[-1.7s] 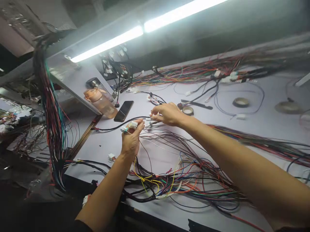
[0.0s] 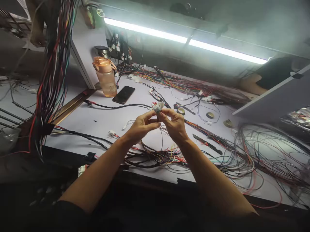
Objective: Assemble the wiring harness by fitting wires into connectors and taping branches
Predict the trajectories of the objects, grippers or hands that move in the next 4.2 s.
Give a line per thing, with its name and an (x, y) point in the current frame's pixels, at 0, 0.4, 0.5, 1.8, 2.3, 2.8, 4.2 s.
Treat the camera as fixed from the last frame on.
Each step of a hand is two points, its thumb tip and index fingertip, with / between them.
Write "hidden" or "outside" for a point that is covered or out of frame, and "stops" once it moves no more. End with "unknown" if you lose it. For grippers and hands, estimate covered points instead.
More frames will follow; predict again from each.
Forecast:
multicolored wire bundle with white and teal connectors: (158, 114) (177, 104) (175, 104) (156, 130) (154, 130) (146, 142) (184, 151)
left hand: (163, 125)/(165, 114) (181, 112)/(180, 115) (184, 109)/(182, 111) (158, 119)/(160, 121) (166, 124)/(167, 126) (148, 138)/(150, 140) (151, 159)/(154, 157)
right hand: (157, 114)/(156, 115) (178, 101)/(173, 105) (176, 110)/(169, 107) (159, 164)/(160, 147) (158, 154)/(165, 139) (159, 155)/(161, 143) (190, 148)/(182, 153)

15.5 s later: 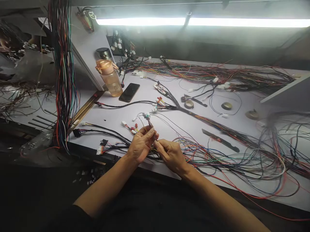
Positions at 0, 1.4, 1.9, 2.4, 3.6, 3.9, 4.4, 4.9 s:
multicolored wire bundle with white and teal connectors: (154, 137) (178, 139) (178, 143) (176, 142) (155, 127) (154, 130) stops
left hand: (155, 130)/(152, 128) (121, 146)/(128, 144) (124, 140)/(129, 138) (138, 125)/(141, 124) (151, 113)/(152, 112) (148, 109)/(148, 113) (149, 112)/(150, 115) (148, 112)/(148, 115)
right hand: (156, 144)/(161, 154) (180, 139)/(177, 137) (179, 145)/(175, 141) (174, 143)/(171, 140) (159, 135)/(156, 134) (160, 138)/(157, 137) (162, 138)/(159, 135) (166, 130)/(162, 127)

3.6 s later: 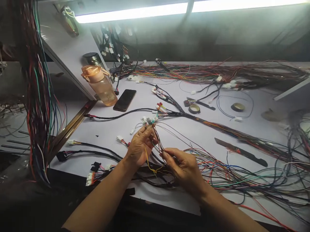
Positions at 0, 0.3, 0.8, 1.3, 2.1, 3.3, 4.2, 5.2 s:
multicolored wire bundle with white and teal connectors: (159, 145) (158, 148) (160, 150) (159, 150) (155, 144) (155, 141) (156, 136) (154, 135)
left hand: (152, 128)/(153, 125) (148, 123)/(148, 126) (149, 125)/(151, 129) (148, 125)/(149, 128) (146, 124)/(147, 128) (143, 122)/(148, 121) (150, 116)/(154, 116) (148, 119)/(152, 117)
right hand: (165, 156)/(161, 153) (166, 159)/(163, 158) (170, 160)/(166, 157) (175, 151)/(169, 145) (161, 117)/(161, 114) (160, 119)/(160, 121) (161, 119)/(159, 122) (160, 122)/(158, 123)

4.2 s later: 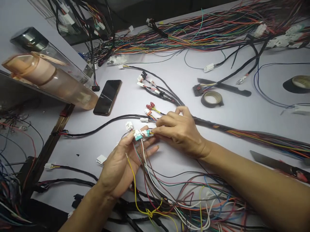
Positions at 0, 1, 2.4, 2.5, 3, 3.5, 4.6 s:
left hand: (135, 131)/(142, 128) (134, 133)/(139, 131) (133, 136)/(139, 130) (134, 135)/(140, 130) (133, 137)/(141, 133) (133, 135)/(140, 132) (133, 134)/(139, 131)
right hand: (155, 130)/(153, 133) (153, 136)/(152, 134) (156, 137)/(154, 137) (157, 136)/(154, 136) (155, 138)/(155, 135) (157, 135)/(155, 134) (158, 132)/(156, 133)

